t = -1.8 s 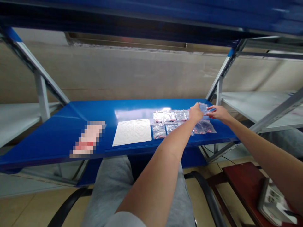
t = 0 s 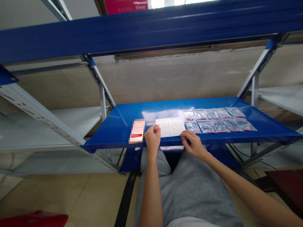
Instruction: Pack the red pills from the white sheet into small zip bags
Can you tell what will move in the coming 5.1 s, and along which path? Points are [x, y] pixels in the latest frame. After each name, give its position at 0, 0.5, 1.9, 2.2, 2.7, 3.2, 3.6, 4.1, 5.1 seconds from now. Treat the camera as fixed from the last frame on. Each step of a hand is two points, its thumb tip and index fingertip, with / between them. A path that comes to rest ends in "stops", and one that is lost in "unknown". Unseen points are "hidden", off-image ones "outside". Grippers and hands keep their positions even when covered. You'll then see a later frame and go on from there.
left hand: [158, 126]/[159, 128] [159, 126]/[160, 127] [161, 129]/[159, 125] [163, 129]/[162, 125] [180, 129]/[182, 127] [194, 133]/[194, 134] [190, 126]/[193, 125] [192, 127]/[187, 122] [183, 128]/[180, 126]
right hand: [184, 138]/[180, 138] [185, 138]/[181, 138] [183, 144]/[176, 142] [182, 143]/[176, 142] [191, 134]/[186, 131] [199, 123]/[199, 124] [196, 123]/[197, 120] [198, 120]/[199, 110] [195, 122]/[198, 115]

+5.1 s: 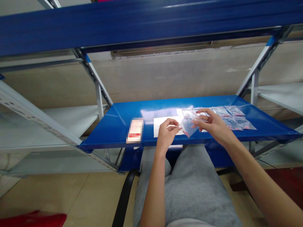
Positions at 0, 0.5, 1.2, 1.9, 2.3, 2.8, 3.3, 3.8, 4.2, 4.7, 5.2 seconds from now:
small clear zip bag: [188, 124] [183, 128] [187, 128] [182, 130] [182, 130] [184, 130] [175, 124] [172, 127] [171, 128] [171, 128] [169, 121]
bunch of red pills: [187, 134] [176, 134] hidden hidden hidden hidden hidden hidden hidden hidden hidden
left hand: [181, 128]/[178, 125] [175, 126]/[172, 122] [191, 135]/[191, 125] [181, 130]/[185, 130] [177, 129]/[185, 128] [179, 129]/[189, 128] [168, 122]/[172, 120] [168, 127]/[169, 124] [168, 127]/[169, 124] [166, 127]/[168, 125] [161, 126]/[162, 125]
right hand: [193, 121]/[196, 114] [192, 125]/[194, 127] [185, 128]/[191, 133] [181, 130]/[186, 135] [183, 130]/[188, 138] [185, 128]/[188, 133] [183, 123]/[181, 122] [186, 123]/[182, 126] [183, 125]/[181, 129] [182, 128]/[182, 129] [176, 121]/[179, 119]

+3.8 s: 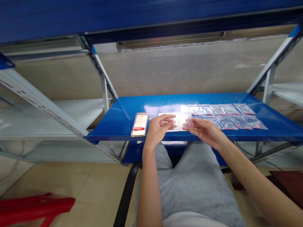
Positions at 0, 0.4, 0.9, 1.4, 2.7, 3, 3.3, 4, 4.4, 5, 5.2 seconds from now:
small clear zip bag: [180, 122] [180, 122] [180, 122] [176, 116] [161, 110] stops
left hand: [175, 122]/[176, 118] [174, 121]/[175, 119] [173, 121]/[175, 119] [167, 121]/[168, 120] [158, 116]/[159, 111] [158, 117]/[159, 114] stops
right hand: [193, 119]/[189, 121] [191, 120]/[188, 124] [190, 123]/[189, 124] [183, 116]/[186, 114] [165, 106]/[164, 109] [164, 107]/[163, 109] [164, 109]/[161, 108] [162, 108]/[164, 106] [165, 108]/[166, 106] [163, 109]/[163, 105] [164, 110]/[164, 105]

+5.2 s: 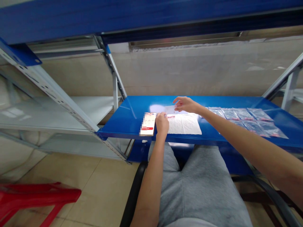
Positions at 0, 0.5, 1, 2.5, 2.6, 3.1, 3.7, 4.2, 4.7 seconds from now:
small clear zip bag: [170, 110] [170, 111] [170, 111] [177, 104] [179, 105] [189, 109] [171, 104] [171, 107] [172, 107]
left hand: [165, 117]/[167, 115] [165, 117]/[167, 115] [165, 117]/[167, 115] [171, 111]/[167, 107] [174, 112]/[170, 107] [180, 108]/[183, 102] [168, 106]/[166, 101] [170, 107]/[170, 107] [169, 110]/[169, 107]
right hand: [174, 111]/[173, 105] [176, 112]/[175, 113] [176, 114]/[175, 112] [176, 112]/[178, 111] [177, 114]/[179, 113] [194, 114]/[195, 106] [177, 108]/[174, 108] [177, 110]/[173, 110] [177, 110]/[174, 111]

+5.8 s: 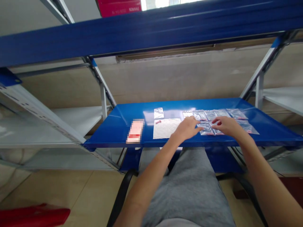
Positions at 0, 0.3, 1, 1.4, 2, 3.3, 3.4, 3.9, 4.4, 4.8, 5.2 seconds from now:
small clear zip bag: [205, 129] [206, 128] [193, 125] [188, 127] [188, 130] [182, 129] [182, 130] stops
left hand: [204, 129]/[201, 125] [206, 135]/[203, 136] [188, 128]/[190, 125] [181, 129]/[181, 123] [176, 130]/[180, 125] [176, 131]/[174, 124] [175, 130]/[173, 124] [174, 128]/[171, 123] [188, 135]/[188, 128] [184, 134]/[188, 131] [181, 135]/[186, 131]
right hand: [212, 126]/[213, 125] [215, 130]/[218, 131] [195, 125]/[199, 126] [191, 127]/[190, 123] [191, 128]/[194, 130] [189, 130]/[195, 134] [189, 131]/[192, 134] [187, 129]/[190, 133] [184, 131]/[187, 135] [181, 134]/[184, 138] [181, 135]/[184, 139]

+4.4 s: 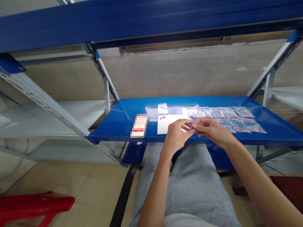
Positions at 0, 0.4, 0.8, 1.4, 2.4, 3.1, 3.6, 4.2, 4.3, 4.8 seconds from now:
small clear zip bag: [191, 126] [189, 127] [189, 127] [190, 128] [181, 122] [171, 121] [161, 116] stops
left hand: [196, 130]/[195, 123] [191, 129]/[195, 126] [187, 130]/[193, 126] [186, 127]/[194, 129] [178, 125]/[178, 121] [164, 122]/[165, 121] [157, 122]/[158, 118] stops
right hand: [192, 126]/[194, 130] [189, 128]/[191, 133] [188, 130]/[190, 134] [187, 126]/[192, 132] [190, 121]/[189, 121] [176, 122]/[178, 122] [165, 110]/[166, 113] [163, 111]/[165, 114] stops

